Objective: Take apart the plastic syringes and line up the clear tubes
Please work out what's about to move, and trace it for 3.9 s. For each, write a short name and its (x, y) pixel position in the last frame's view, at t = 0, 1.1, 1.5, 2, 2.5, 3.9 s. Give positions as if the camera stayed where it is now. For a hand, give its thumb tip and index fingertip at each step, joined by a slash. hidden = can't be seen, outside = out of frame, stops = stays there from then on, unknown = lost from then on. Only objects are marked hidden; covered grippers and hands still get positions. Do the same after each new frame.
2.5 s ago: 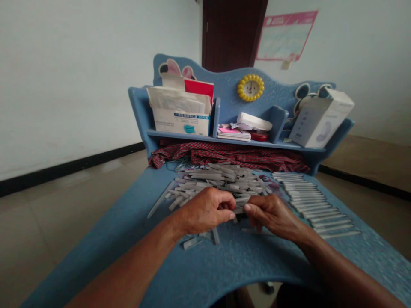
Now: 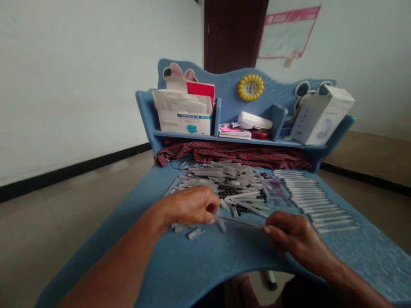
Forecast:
translucent grey plastic tube: (244, 223) (249, 211) (268, 195) (293, 175) (294, 178) hidden
left hand: (210, 221)/(212, 224) (237, 195)/(229, 200) (241, 196)/(241, 195) (239, 203)/(237, 209) (239, 204)/(238, 208) (215, 181)/(216, 182)
right hand: (263, 229)/(268, 239) (266, 227)/(263, 232) (275, 198)/(272, 199) (305, 177)/(304, 182) (306, 179)/(302, 180) (243, 184)/(242, 184)

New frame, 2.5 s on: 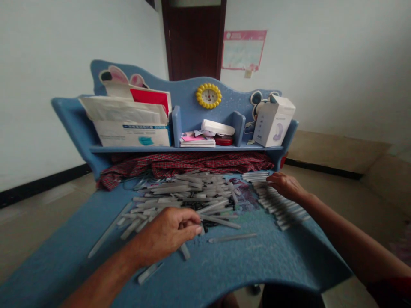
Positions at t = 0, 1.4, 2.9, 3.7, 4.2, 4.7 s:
translucent grey plastic tube: hidden (175, 185) (157, 185) (153, 190) (154, 189) (160, 192)
left hand: (201, 228)/(202, 232) (172, 205)/(175, 206) (152, 187)/(153, 196) (156, 192)/(158, 198) (155, 192)/(159, 196) (161, 194)/(169, 192)
right hand: (270, 182)/(267, 183) (205, 203)/(205, 202) (188, 184)/(187, 187) (178, 202)/(180, 199) (194, 194)/(197, 200) (221, 187)/(224, 192)

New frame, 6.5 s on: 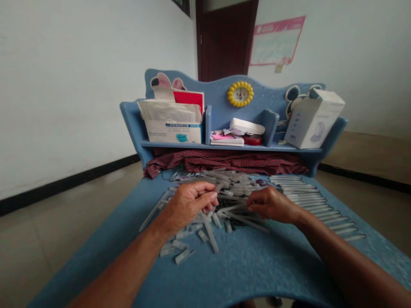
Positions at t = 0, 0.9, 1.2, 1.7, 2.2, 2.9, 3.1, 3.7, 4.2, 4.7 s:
translucent grey plastic tube: (215, 192) (219, 199) (222, 202) (227, 208) (230, 210) (229, 210) (229, 211) (225, 219) (225, 224) (228, 226)
left hand: (218, 195)/(219, 197) (220, 204)/(224, 208) (222, 207)/(225, 211) (226, 214)/(228, 217) (228, 216)/(232, 222) (229, 217)/(228, 228) (229, 217)/(228, 226) (225, 223)/(219, 234) (223, 230)/(219, 235) (221, 232)/(221, 238)
right hand: (249, 209)/(250, 214) (238, 226)/(239, 232) (243, 207)/(241, 208) (252, 203)/(247, 201) (245, 205)/(240, 205) (242, 206)/(237, 205) (240, 207)/(237, 207) (238, 221)/(234, 224) (234, 222)/(241, 232) (235, 225)/(246, 235)

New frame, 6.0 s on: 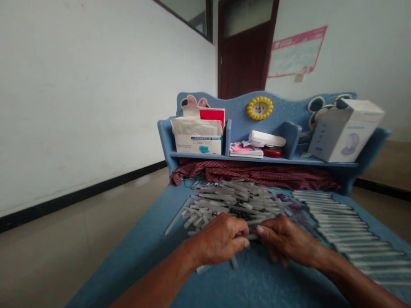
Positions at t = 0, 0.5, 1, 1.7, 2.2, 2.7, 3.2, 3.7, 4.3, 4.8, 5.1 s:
translucent grey plastic tube: (250, 236) (251, 239) (251, 237) (244, 256) (239, 265) (234, 221) (246, 202) (252, 207) (322, 201) (319, 203) hidden
left hand: (247, 245)/(248, 247) (248, 248)/(248, 247) (250, 243)/(250, 240) (219, 249)/(216, 254) (203, 278)/(201, 284) (218, 213)/(215, 214) (240, 187)/(232, 191) (248, 199)/(242, 205) (239, 200)/(236, 207) (234, 199)/(230, 206) (221, 211)/(221, 217)
right hand: (255, 232)/(266, 247) (254, 237)/(266, 250) (255, 235)/(269, 251) (265, 254)/(281, 263) (261, 265)/(277, 272) (261, 230)/(266, 238) (263, 212)/(268, 221) (263, 214)/(259, 212) (340, 201)/(340, 207) (345, 206)/(336, 210) (307, 219)/(308, 225)

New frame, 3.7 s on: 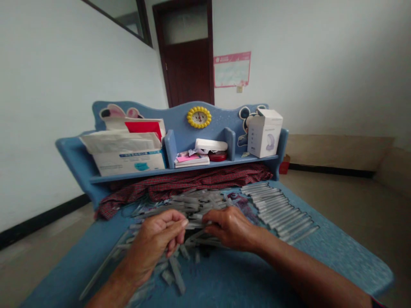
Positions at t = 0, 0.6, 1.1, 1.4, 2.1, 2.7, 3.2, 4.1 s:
translucent grey plastic tube: (200, 224) (261, 196) (260, 198) hidden hidden hidden hidden hidden
long frosted plastic tube: (177, 272) (177, 272) (177, 272) (177, 272) (181, 288) hidden hidden hidden
left hand: (188, 220)/(185, 229) (182, 223)/(181, 232) (177, 224)/(174, 233) (163, 243)/(164, 250) (176, 290)/(182, 296) (171, 236)/(173, 234) (164, 226)/(162, 230) (147, 225)/(147, 227)
right hand: (208, 230)/(205, 228) (271, 193)/(272, 197) (276, 195)/(272, 200) (248, 218)/(250, 223) (218, 245)/(224, 251) (210, 252)/(214, 257) (204, 254)/(208, 261) (178, 251)/(184, 256)

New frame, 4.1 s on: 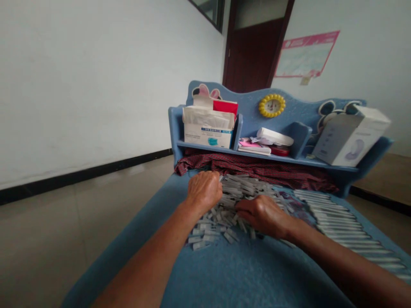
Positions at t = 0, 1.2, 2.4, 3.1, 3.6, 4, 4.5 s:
translucent grey plastic tube: hidden hidden (244, 197) (252, 194) (254, 202) (260, 204) (262, 211)
left hand: (219, 183)/(217, 185) (231, 185)/(232, 188) (244, 202)/(246, 204) (254, 196)/(256, 197) (255, 205)/(257, 206) (257, 211)/(259, 213) (256, 214)/(257, 218)
right hand: (241, 212)/(242, 219) (286, 196)/(288, 201) (295, 195)/(292, 201) (271, 231)/(271, 236) (273, 220)/(272, 224) (273, 211)/(275, 211) (273, 212)/(272, 214)

